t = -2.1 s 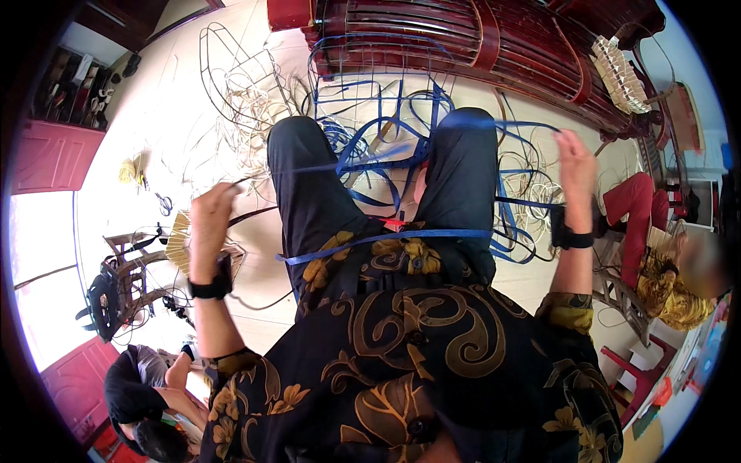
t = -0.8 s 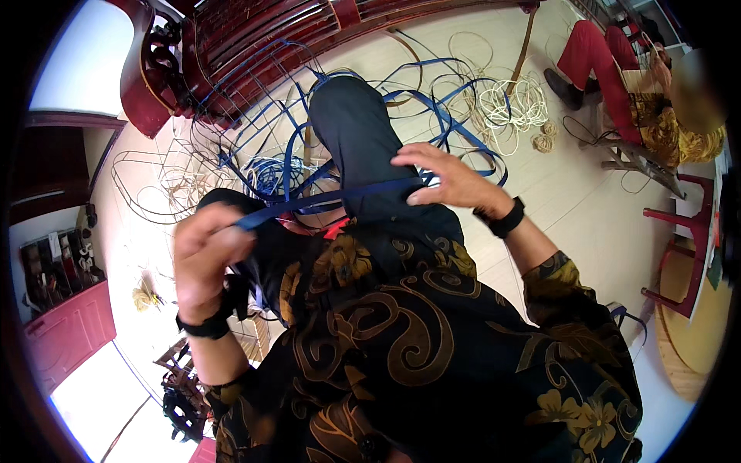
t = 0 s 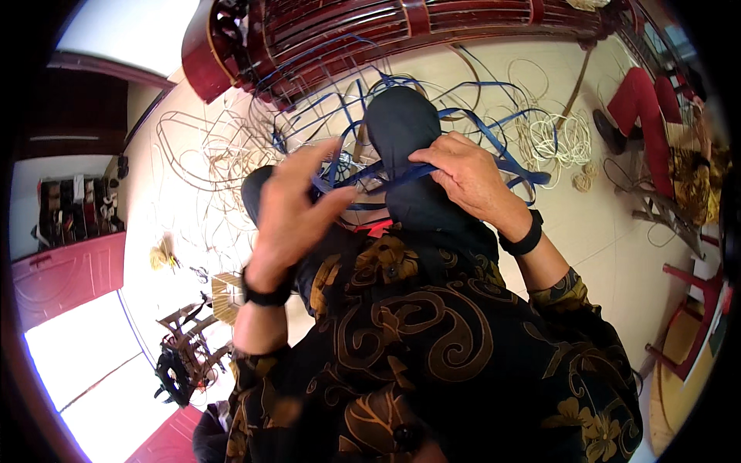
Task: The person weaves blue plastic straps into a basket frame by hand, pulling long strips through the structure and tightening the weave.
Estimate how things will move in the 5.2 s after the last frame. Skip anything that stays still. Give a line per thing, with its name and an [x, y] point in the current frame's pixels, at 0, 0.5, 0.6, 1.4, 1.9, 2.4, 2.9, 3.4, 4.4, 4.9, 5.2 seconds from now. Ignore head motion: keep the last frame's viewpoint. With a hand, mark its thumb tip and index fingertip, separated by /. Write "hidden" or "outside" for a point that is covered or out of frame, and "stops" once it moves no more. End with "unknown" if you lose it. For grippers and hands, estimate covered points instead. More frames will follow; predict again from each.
long blue plastic strap: [405, 177] [393, 184] [394, 184] [414, 220] [375, 113] [387, 172] [384, 169] [415, 183] [395, 217] [446, 206] [442, 190]
left hand: [346, 190]/[331, 146] [375, 203]/[377, 179] [367, 200]/[374, 173] [366, 221]/[367, 230] [189, 190]/[190, 194] [148, 240]/[149, 244] [364, 173]/[365, 161] [396, 194]/[391, 204] [215, 208]/[208, 196] [425, 207]/[421, 197] [440, 206]/[439, 212]
right hand: [438, 174]/[420, 160] [406, 189]/[394, 174] [406, 178]/[396, 169] [445, 217]/[443, 210] [649, 126]/[645, 126] [658, 162]/[662, 166] [400, 185]/[416, 173] [425, 195]/[431, 188] [567, 132]/[571, 122] [464, 197]/[475, 190] [452, 192]/[461, 191]

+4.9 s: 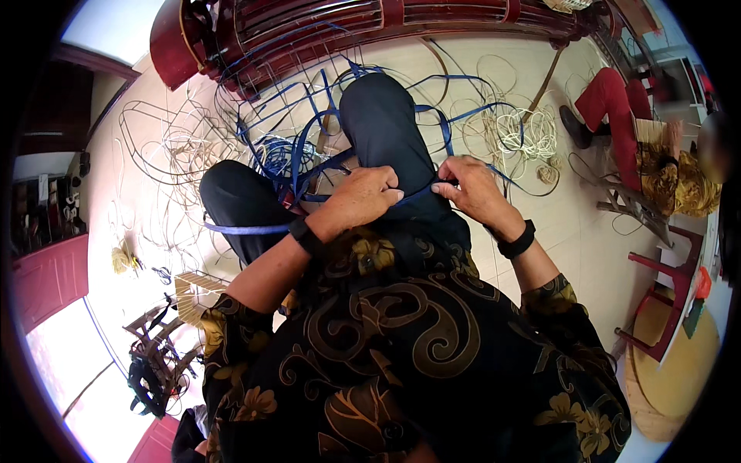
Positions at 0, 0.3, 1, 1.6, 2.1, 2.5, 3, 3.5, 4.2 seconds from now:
long blue plastic strap: [415, 196] [412, 179] [401, 135] [395, 126] [373, 78] [380, 182] [377, 233] [432, 174] [360, 117]
left hand: [397, 196]/[392, 186] [414, 194]/[412, 200] [388, 157]/[403, 160] [377, 150]/[395, 135] [213, 160]/[221, 152] [123, 255]/[127, 260] [311, 189]/[318, 180] [413, 181]/[424, 204] [340, 103]/[366, 104]
right hand: [437, 186]/[447, 179] [426, 180]/[434, 179] [413, 177]/[416, 165] [388, 158]/[385, 165] [605, 100]/[603, 88] [663, 172]/[665, 168] [446, 190]/[433, 170] [449, 169]/[446, 159] [371, 149]/[357, 142]

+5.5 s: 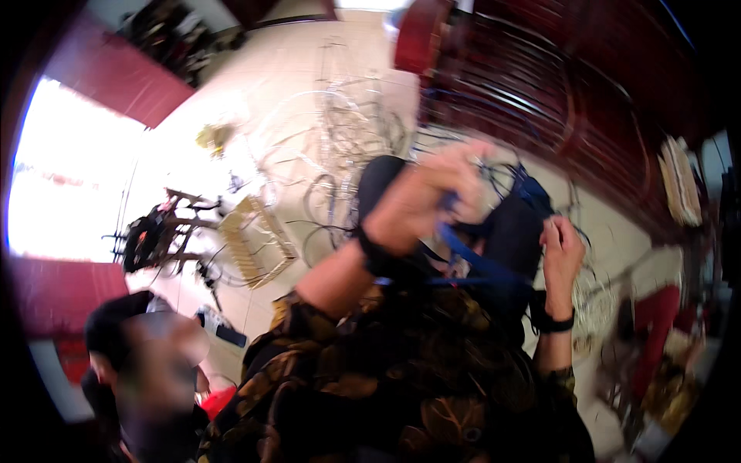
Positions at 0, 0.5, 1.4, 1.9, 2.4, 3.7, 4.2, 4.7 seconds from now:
long blue plastic strap: [475, 257] [487, 208] [461, 196] [462, 187] [456, 137] [443, 163] [397, 160] [498, 222]
left hand: [473, 190]/[490, 155] [310, 180]/[323, 154] [413, 195]/[429, 219] [442, 146]/[462, 154] [462, 153]/[470, 151] outside unknown
right hand: [551, 219]/[547, 226] [584, 276]/[585, 279] [461, 204]/[462, 194] [477, 229]/[474, 217] [485, 199]/[501, 188] [529, 314]/[526, 315] [550, 340]/[547, 343] [533, 308]/[525, 313]

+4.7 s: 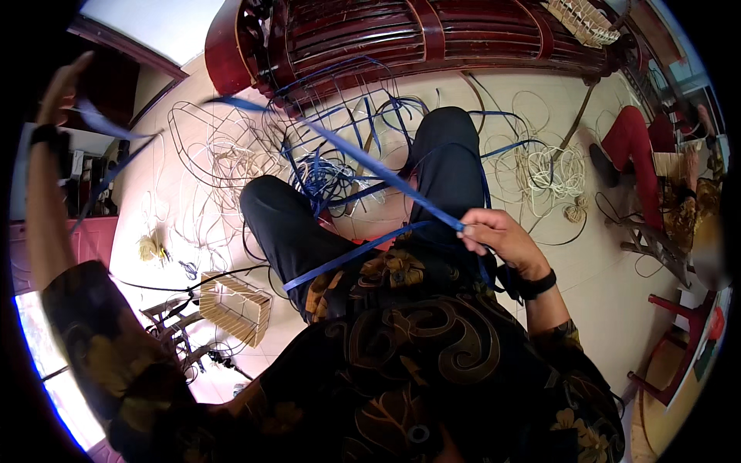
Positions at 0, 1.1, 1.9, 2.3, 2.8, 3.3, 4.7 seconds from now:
long blue plastic strap: [376, 169] [334, 189] [342, 184] [350, 190] [366, 177] [345, 183] [329, 164]
left hand: [104, 55]/[99, 62] [309, 177]/[309, 184] [357, 189]/[367, 189] [370, 204]/[377, 204] [387, 203]/[394, 192] [358, 187]/[361, 196] [334, 176]/[348, 173]
right hand: [466, 228]/[463, 238] [393, 205]/[388, 206] [381, 198]/[372, 189] [378, 207]/[379, 200] [393, 207]/[389, 200] [393, 211]/[374, 198] [362, 201]/[367, 194]

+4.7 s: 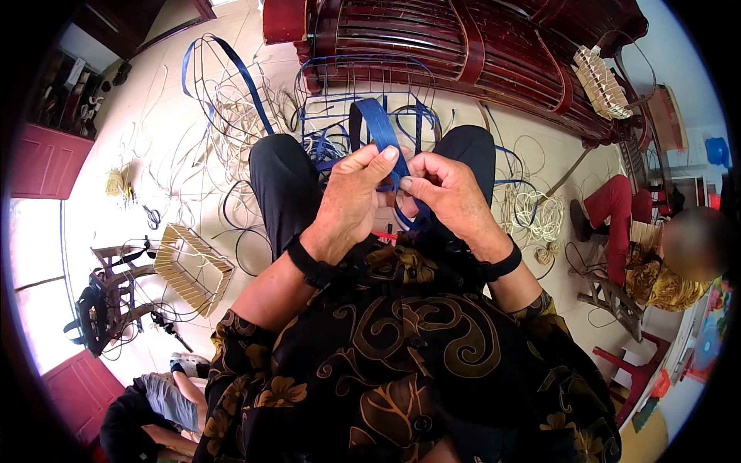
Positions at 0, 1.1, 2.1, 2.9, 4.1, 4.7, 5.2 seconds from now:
long blue plastic strap: [386, 139] [410, 158] [335, 262] [374, 146] [371, 207] [378, 172] [363, 149]
left hand: [392, 151]/[404, 153] [328, 182]/[376, 139] [285, 337]/[310, 333] [360, 159]/[389, 139] [345, 194]/[348, 189] [399, 184]/[410, 185] [120, 203]/[121, 154]
right hand: [404, 184]/[408, 179] [463, 179]/[452, 154] [336, 210]/[340, 226] [419, 165]/[406, 152] [392, 213]/[396, 210] [412, 197]/[413, 195] [559, 193]/[560, 189]

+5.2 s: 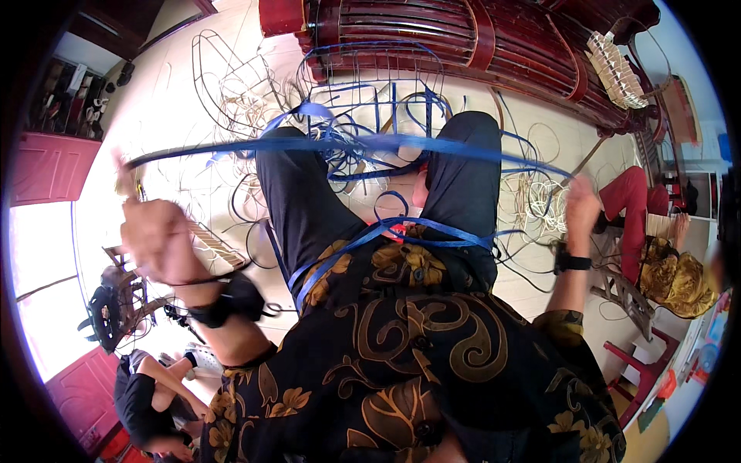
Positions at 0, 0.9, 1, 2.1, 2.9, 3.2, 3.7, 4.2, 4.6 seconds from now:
long blue plastic strap: [365, 144] [384, 198] [387, 198] [387, 134] [469, 173] [479, 145] [524, 248] [558, 250] [576, 193]
left hand: [120, 213]/[117, 166] [362, 165]/[363, 151] [368, 167]/[370, 155] [426, 156]/[428, 157] [321, 186]/[338, 172] [139, 152]/[141, 134] [96, 256]/[101, 258] [83, 290]/[86, 288] [259, 154]/[278, 134]
right hand: [576, 185]/[576, 181] [408, 206]/[413, 200] [410, 209]/[413, 203] [440, 185]/[436, 185] [641, 174]/[641, 182] [684, 228]/[683, 228] [653, 250]/[654, 251] [675, 266]/[677, 262] [632, 123]/[621, 96]

